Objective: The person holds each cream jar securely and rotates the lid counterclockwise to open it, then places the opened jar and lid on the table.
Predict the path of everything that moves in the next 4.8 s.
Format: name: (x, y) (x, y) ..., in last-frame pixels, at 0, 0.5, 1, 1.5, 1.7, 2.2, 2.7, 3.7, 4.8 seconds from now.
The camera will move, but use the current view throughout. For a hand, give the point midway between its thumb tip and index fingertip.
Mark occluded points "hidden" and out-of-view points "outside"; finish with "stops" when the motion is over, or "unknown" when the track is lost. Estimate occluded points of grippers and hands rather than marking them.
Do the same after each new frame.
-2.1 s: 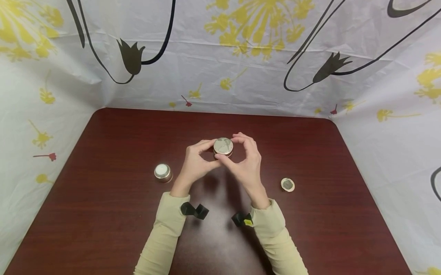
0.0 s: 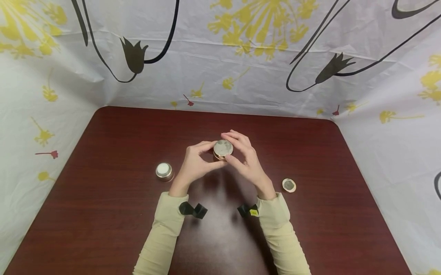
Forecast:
gold cream jar with white inner cover: (222, 154) (223, 153) (220, 152) (223, 154) (224, 154) (222, 154) (224, 156) (221, 156) (200, 154)
round shiny gold jar lid: (223, 148) (224, 147) (221, 146) (223, 148) (224, 148) (223, 148) (225, 150) (231, 147) (258, 157)
left hand: (228, 153) (227, 150) (225, 151) (226, 152) (226, 151) (226, 151) (229, 154) (229, 158) (205, 156)
right hand: (227, 145) (229, 150) (227, 147) (230, 146) (229, 150) (225, 149) (225, 150) (231, 147) (258, 156)

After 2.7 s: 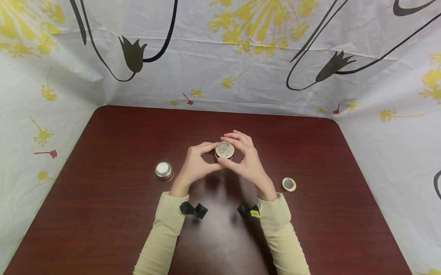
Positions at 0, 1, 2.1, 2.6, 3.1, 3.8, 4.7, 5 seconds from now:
gold cream jar with white inner cover: (224, 155) (221, 156) (200, 153) (195, 153) stops
round shiny gold jar lid: (225, 150) (230, 146) (258, 156) (263, 160) (265, 165) (264, 168) stops
left hand: (228, 153) (228, 157) (204, 155) (201, 155) stops
right hand: (224, 150) (230, 146) (258, 156) (264, 160) (267, 165) (266, 168) stops

